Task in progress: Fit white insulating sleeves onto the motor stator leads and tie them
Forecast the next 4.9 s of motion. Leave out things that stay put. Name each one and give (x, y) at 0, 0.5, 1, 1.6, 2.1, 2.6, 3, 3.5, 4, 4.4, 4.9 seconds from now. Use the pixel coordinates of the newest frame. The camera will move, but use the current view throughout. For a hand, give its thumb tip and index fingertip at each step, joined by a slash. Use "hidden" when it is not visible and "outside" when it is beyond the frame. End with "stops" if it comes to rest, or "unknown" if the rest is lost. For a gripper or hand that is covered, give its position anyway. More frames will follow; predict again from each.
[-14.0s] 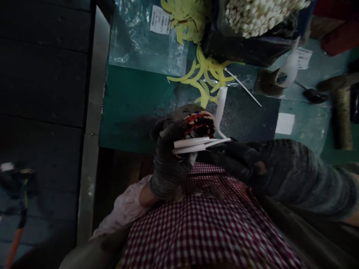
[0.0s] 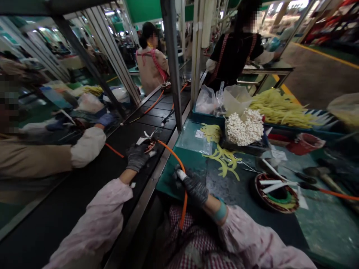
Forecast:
copper-wound stator with white sleeves and orange cable: (147, 148) (200, 177) (199, 179) (207, 181) (199, 176) (199, 176) (203, 179) (202, 179) (198, 176) (199, 180) (198, 180)
curved green circuit board: hidden hidden hidden (240, 183) (231, 175) (230, 171) (228, 169) (219, 180) hidden hidden hidden
curved yellow insulating strip: hidden hidden hidden hidden hidden hidden (234, 164) (226, 175) hidden hidden hidden
left hand: (155, 152)/(149, 149) (207, 189)/(204, 175) (214, 162)/(207, 153) (218, 179)/(221, 179) (206, 153)/(206, 150) (206, 148)/(206, 146) (213, 171)/(224, 170) (208, 169)/(200, 164) unknown
right hand: (173, 171)/(173, 172) (232, 188)/(227, 176) (232, 187)/(226, 179) (231, 181)/(234, 182) (230, 174)/(224, 170) (227, 171)/(222, 170) (230, 164)/(221, 166) (224, 179)/(215, 176) (205, 180)/(197, 174) (201, 192)/(194, 190) (201, 197)/(194, 196)

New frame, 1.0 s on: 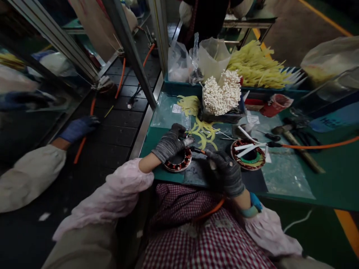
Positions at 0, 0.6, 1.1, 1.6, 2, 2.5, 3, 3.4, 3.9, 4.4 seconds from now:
curved green circuit board: hidden (215, 155) (208, 148) (207, 144) (204, 143) (194, 157) hidden hidden hidden hidden
curved yellow insulating strip: hidden hidden hidden hidden (210, 137) (200, 150) hidden hidden hidden hidden
left hand: (192, 138)/(184, 130) (195, 154)/(199, 154) (183, 130)/(184, 126) (183, 124)/(184, 121) (188, 148)/(200, 145) (183, 147)/(175, 144) unknown
right hand: (210, 158)/(204, 152) (206, 155)/(210, 155) (207, 147)/(202, 144) (204, 145)/(199, 145) (205, 138)/(198, 141) (198, 155)/(191, 153) (180, 159)/(173, 155) (180, 170)/(173, 169) (181, 174)/(174, 175) (181, 177)/(172, 179)

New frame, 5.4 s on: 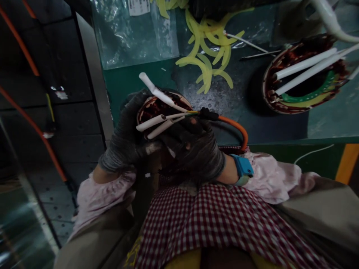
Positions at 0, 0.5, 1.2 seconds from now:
copper-wound stator with white sleeves and orange cable: (164, 120) (175, 120) (187, 118)
left hand: (161, 150)/(143, 96) (169, 142)/(147, 96) (176, 140)/(163, 102)
right hand: (160, 154)/(158, 140) (183, 138)/(173, 133) (183, 139)/(179, 104)

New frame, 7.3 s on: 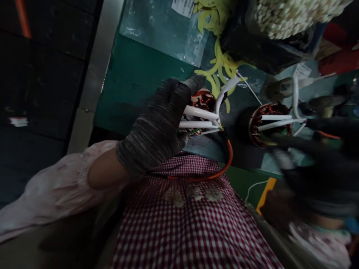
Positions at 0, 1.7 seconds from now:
copper-wound stator with white sleeves and orange cable: (199, 112) (173, 104)
left hand: (182, 132)/(200, 84) (165, 98)/(175, 76)

